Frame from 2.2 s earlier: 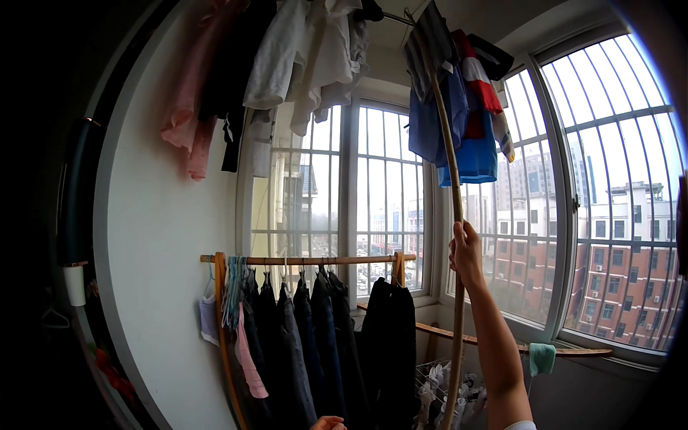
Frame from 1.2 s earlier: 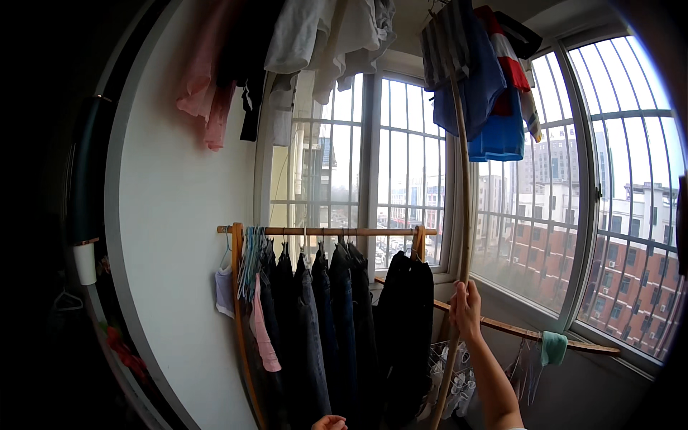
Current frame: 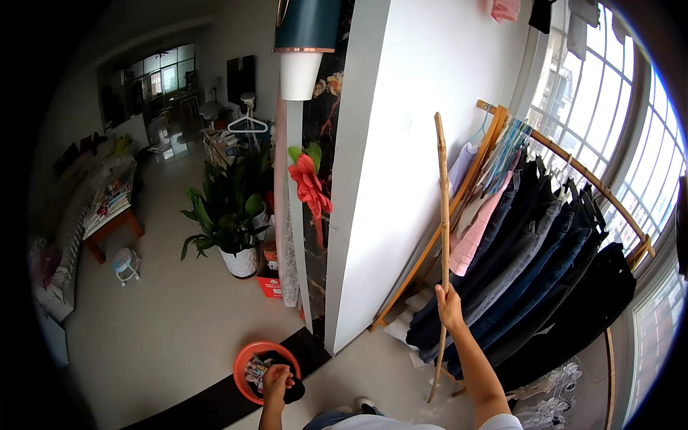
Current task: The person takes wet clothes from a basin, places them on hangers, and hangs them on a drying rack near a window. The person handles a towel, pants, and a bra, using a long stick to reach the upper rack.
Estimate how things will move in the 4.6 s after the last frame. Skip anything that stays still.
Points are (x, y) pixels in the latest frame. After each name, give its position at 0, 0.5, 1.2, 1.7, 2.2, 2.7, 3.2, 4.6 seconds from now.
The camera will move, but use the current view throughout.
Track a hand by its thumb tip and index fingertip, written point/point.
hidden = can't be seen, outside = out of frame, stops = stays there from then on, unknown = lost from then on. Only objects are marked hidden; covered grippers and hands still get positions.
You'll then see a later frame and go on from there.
long forked wooden stick: (445, 253) (430, 259) (432, 285) stops
black pants: (288, 382) (288, 382) (288, 382) (287, 384) (270, 377) (253, 353) (245, 359) (217, 333)
left hand: (287, 368)/(287, 369) (300, 409)/(301, 408) (262, 427)/(267, 428) outside (285, 425)/(289, 424) (270, 402)/(277, 401) (258, 364)/(271, 359) outside/(233, 426)
right hand: (438, 285)/(441, 295) (427, 286)/(428, 286) (336, 388)/(340, 385) (304, 395)/(312, 378) (291, 388)/(294, 391) (288, 364)/(285, 361) (259, 376)/(257, 378) (181, 277)/(186, 271)

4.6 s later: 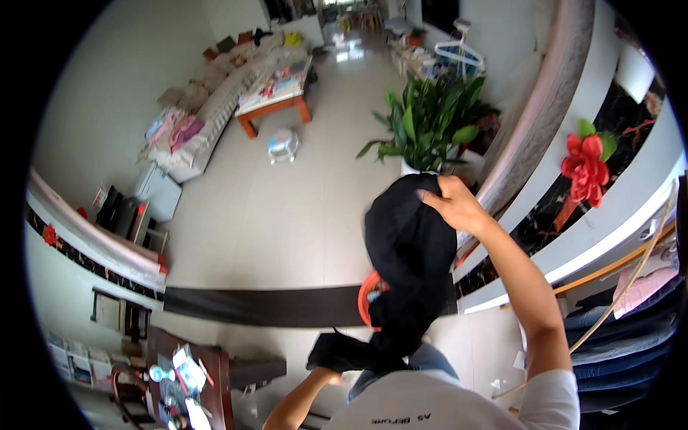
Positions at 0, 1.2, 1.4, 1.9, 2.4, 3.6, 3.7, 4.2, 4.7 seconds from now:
black pants: (409, 263) (461, 337) (461, 366) (492, 330) (502, 296) (431, 243) (450, 205) (465, 338) (508, 368)
left hand: (354, 362)/(347, 349) (501, 269)/(543, 252) (562, 320)/(585, 309) (504, 342)/(515, 310) (382, 186)/(412, 167) (260, 144)/(282, 117) (205, 99)/(249, 54) (341, 263)/(359, 259) (423, 295)/(422, 283)
right hand: (419, 196)/(423, 190) (555, 369)/(544, 332) (542, 384)/(578, 301) (655, 302)/(660, 288) (653, 286)/(649, 273) (611, 216)/(595, 179) (671, 206)/(662, 144) (603, 318)/(590, 314) (644, 362)/(643, 349)

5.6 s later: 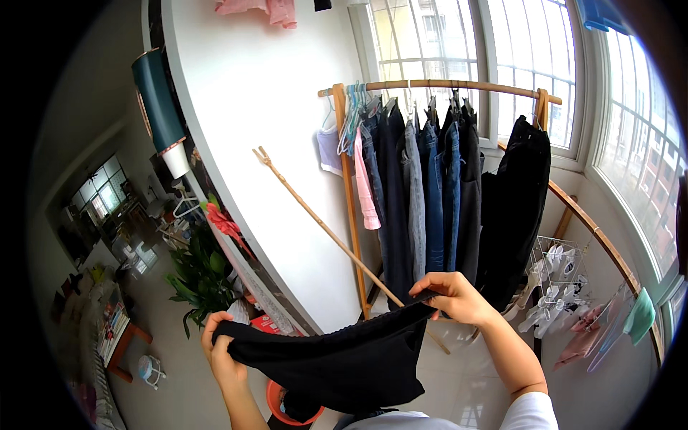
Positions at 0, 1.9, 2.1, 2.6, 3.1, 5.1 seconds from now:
black pants: (344, 360) (348, 267) (400, 258) (414, 267) (414, 270) (391, 259)
black clip hanger: hidden hidden hidden (461, 103) (463, 104) (387, 241)
left hand: (231, 337)/(228, 319) (377, 276)/(361, 245) (378, 268)/(372, 277) (381, 274)/(374, 283) (384, 266)/(375, 274) (356, 213)/(346, 219)
right hand: (429, 302)/(414, 297) (431, 113)/(445, 110) (438, 106)/(449, 114) (460, 123)/(465, 121) (472, 122)/(482, 126) (434, 269)/(434, 259)

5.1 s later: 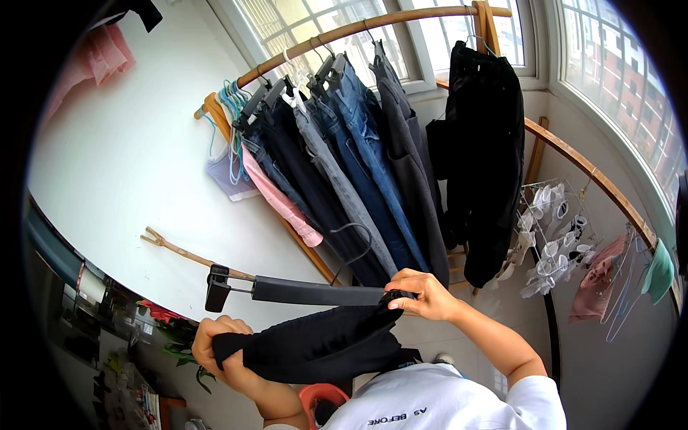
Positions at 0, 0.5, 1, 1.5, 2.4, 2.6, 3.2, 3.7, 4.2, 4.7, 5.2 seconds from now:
black pants: (317, 346) (323, 358) (325, 361) (314, 375) (320, 369) (333, 369) (386, 344) (592, 240) (514, 189) (456, 126) (460, 132)
black clip hanger: (317, 292) (367, 292) (377, 287) (367, 336) (344, 330) (347, 324) (458, 322) hidden (523, 92) (453, 35) (450, 45)
left hand: (232, 339)/(229, 341) (250, 325)/(236, 289) (267, 327)/(263, 305) (310, 339)/(301, 329) (326, 340)/(301, 332) (337, 332)/(306, 327) (354, 268)/(330, 268) outside/(467, 11) (423, 93)/(438, 92) (416, 130)/(407, 136) (456, 175)/(442, 163)
right hand: (390, 310)/(388, 291) (439, 324)/(434, 306) (440, 327)/(436, 312) (409, 348)/(387, 261) (345, 345)/(350, 317) (341, 346)/(345, 310) (482, 357)/(472, 338) unknown

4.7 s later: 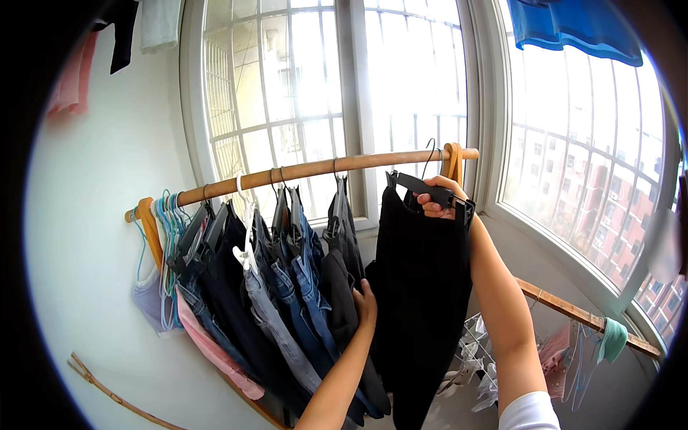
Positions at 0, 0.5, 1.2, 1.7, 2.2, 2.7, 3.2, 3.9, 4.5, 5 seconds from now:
black pants: (421, 296) (411, 285) (407, 354) stops
black clip hanger: (427, 190) (404, 191) hidden hidden hidden hidden hidden hidden hidden (426, 229)
left hand: (361, 279)/(348, 281) (399, 320)/(383, 307) outside unknown
right hand: (425, 178)/(417, 191) (413, 185)/(412, 195) (341, 386)/(335, 385) outside outside outside unknown

